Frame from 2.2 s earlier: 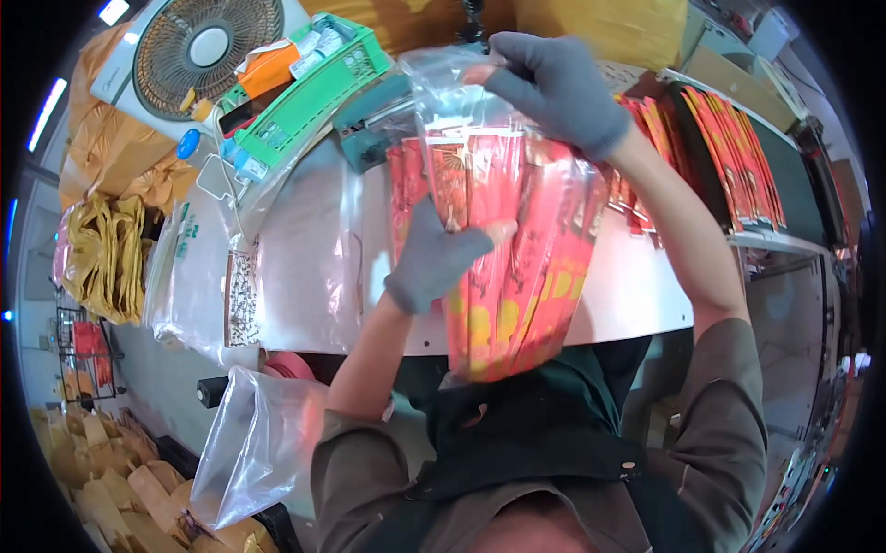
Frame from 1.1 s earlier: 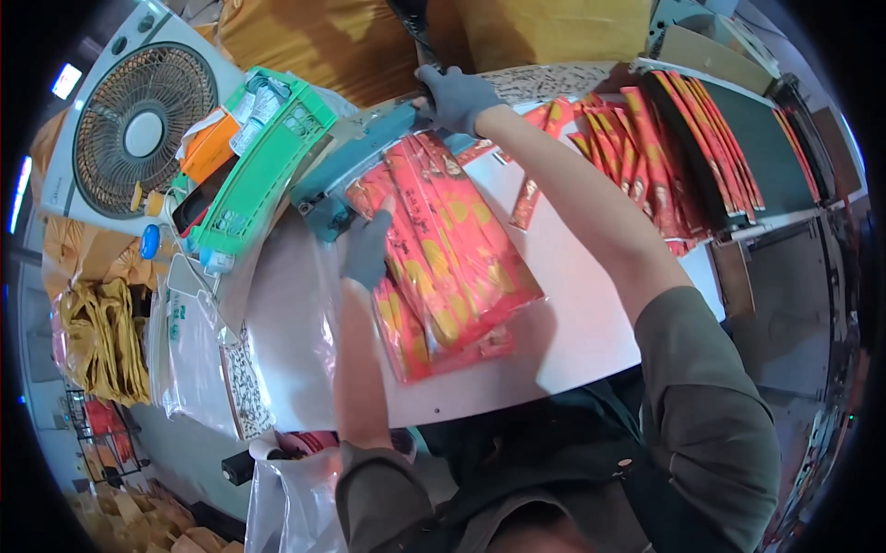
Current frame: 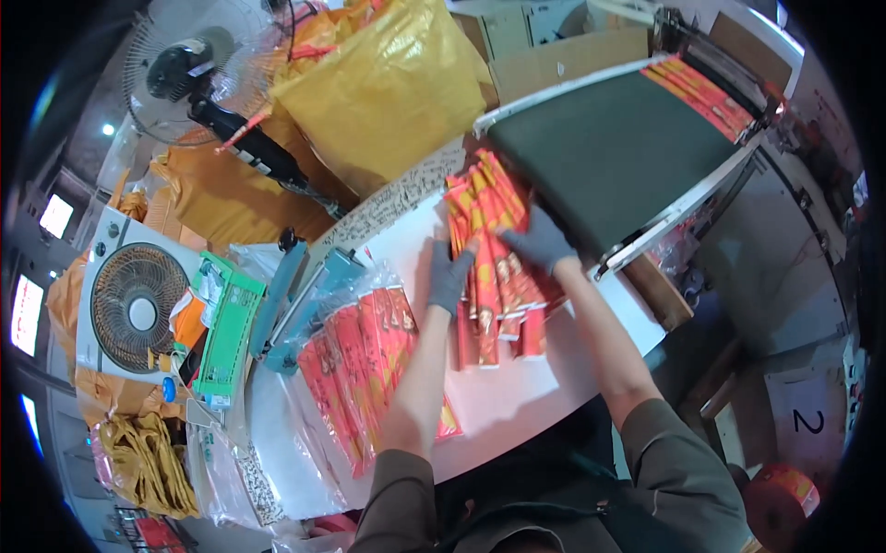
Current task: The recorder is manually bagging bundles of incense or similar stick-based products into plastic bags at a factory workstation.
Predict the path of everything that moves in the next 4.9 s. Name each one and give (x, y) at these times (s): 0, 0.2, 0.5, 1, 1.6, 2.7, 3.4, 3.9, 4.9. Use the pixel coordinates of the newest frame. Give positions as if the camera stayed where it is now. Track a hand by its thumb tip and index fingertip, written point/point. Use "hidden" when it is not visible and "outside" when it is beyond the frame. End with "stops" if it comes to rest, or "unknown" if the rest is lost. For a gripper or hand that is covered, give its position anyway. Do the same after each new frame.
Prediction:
bundle of red incense packets: (493, 256) (500, 305) (535, 418) (507, 364) (482, 482) (460, 482) (455, 489) (469, 485) (496, 450)
small clear plastic bag: (293, 442) (293, 442) (293, 442) (293, 442) (293, 442) (305, 439) (302, 433) (362, 409) (471, 425)
left hand: (476, 240)/(456, 228) (490, 310)/(484, 298) (535, 445)/(522, 404) (526, 433)/(463, 324) (460, 450)/(452, 410) (293, 476)/(288, 474) (333, 454)/(330, 454) (361, 438)/(364, 436) (492, 509)/(479, 509)
right hand: (497, 231)/(531, 195) (504, 303)/(520, 268) (544, 465)/(556, 382) (527, 457)/(559, 247) (426, 441)/(419, 437) (407, 440)/(409, 436) (392, 450)/(386, 441) (412, 438)/(409, 432) (535, 489)/(528, 446)

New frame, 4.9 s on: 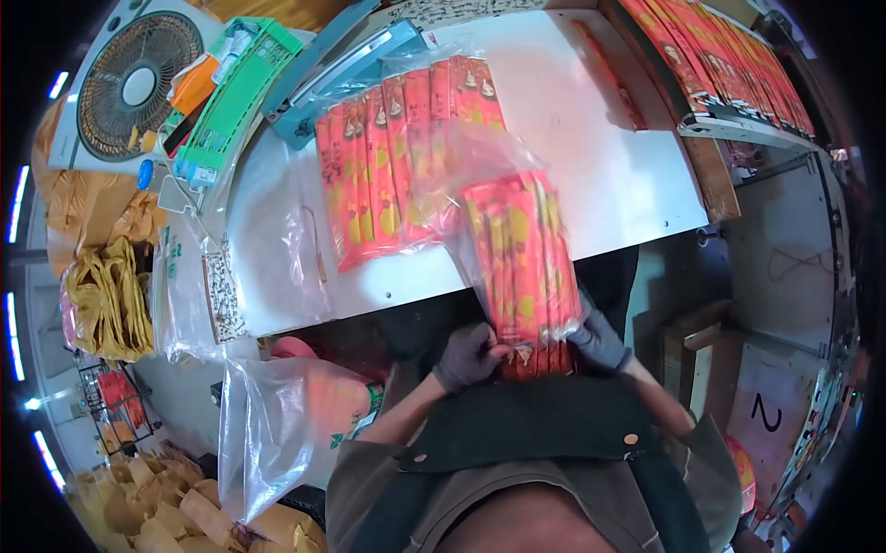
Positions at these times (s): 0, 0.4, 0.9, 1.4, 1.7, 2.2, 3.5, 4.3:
bundle of red incense packets: (523, 274) (635, 133) (605, 164) (420, 142) (407, 114) (414, 111) (184, 446) (305, 425)
small clear plastic bag: (505, 235) (586, 81) (593, 146) (421, 135) (409, 113) (414, 107) (184, 446) (305, 425)
large clear plastic bag with green print: (288, 429) (288, 429) (288, 429) (288, 429) (288, 429) (288, 429) (302, 410) (303, 436)
left hand: (505, 345)/(488, 343) outside (543, 123)/(528, 45) (390, 106)/(396, 98) (366, 98)/(372, 95) (373, 93)/(382, 89) (256, 503)/(249, 501) (276, 512)/(262, 507)
right hand: (567, 325)/(561, 277) (757, 146)/(754, 115) (598, 122)/(596, 86) (354, 0)/outside (363, 16)/(378, 9) (380, 18)/(380, 2) (162, 415)/(153, 416) (328, 402)/(324, 391)

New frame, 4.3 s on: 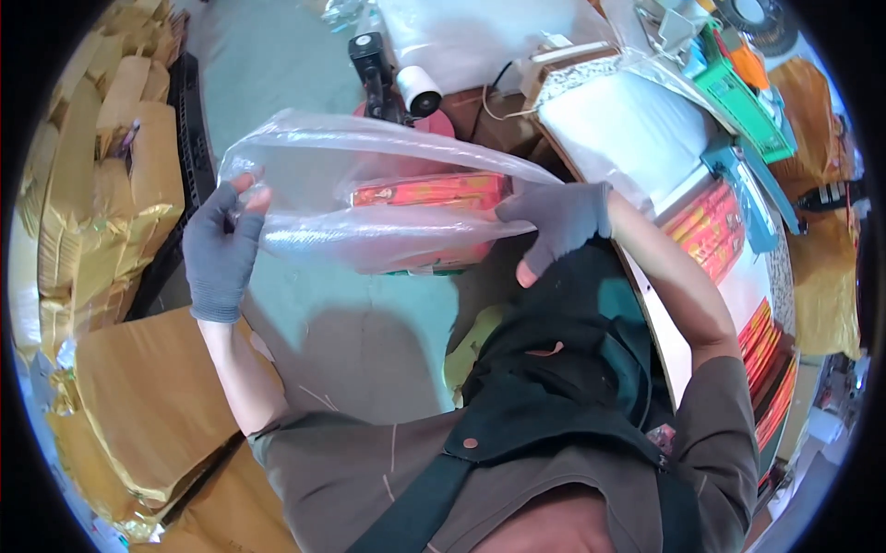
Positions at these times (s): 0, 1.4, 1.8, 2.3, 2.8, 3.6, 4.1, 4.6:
bundle of red incense packets: hidden (739, 361) (739, 347) (679, 397) (766, 388) (681, 371) (671, 369) (668, 372)
small clear plastic bag: hidden hidden hidden (651, 151) (651, 151) (651, 151) (617, 139) (623, 136)
large clear plastic bag with green print: (388, 194) hidden hidden (398, 170) stops
left hand: (257, 201)/(246, 170) (743, 277)/(733, 278) (769, 307)/(751, 309) (677, 406)/(679, 391) (737, 408)/(781, 367) (626, 155)/(632, 144) (587, 122)/(579, 115) (602, 142)/(604, 127)
right hand: (505, 238)/(501, 222) (757, 391)/(768, 394) (756, 352)/(753, 366) (669, 420)/(684, 399) (765, 424)/(797, 394) (719, 325)/(709, 318) stops

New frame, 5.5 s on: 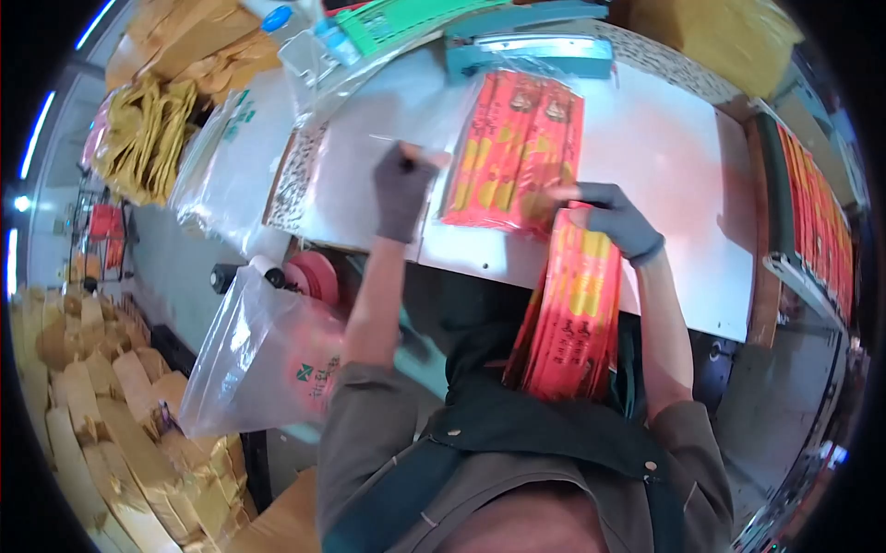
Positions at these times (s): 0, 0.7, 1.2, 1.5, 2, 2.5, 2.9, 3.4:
bundle of red incense packets: (570, 307) (587, 317) (590, 304) (588, 304) (728, 195) (704, 246) (591, 189) (541, 124)
small clear plastic bag: (401, 138) (506, 159) (567, 240) (580, 272) (717, 165) (705, 233) (589, 165) (540, 120)
left hand: (443, 165)/(424, 173) (566, 194)/(561, 187) (546, 333)/(542, 321) (534, 359)/(531, 353) (704, 33)/(692, 42) (696, 184)/(718, 159) (603, 172)/(593, 129) (515, 72)/(512, 60)
right hand: (568, 213)/(556, 207) (596, 232)/(579, 199) (624, 319)/(603, 279) (628, 337)/(607, 317) (826, 201)/(815, 158) (727, 217)/(731, 170) (591, 26)/(616, 23) (571, 13)/(584, 18)

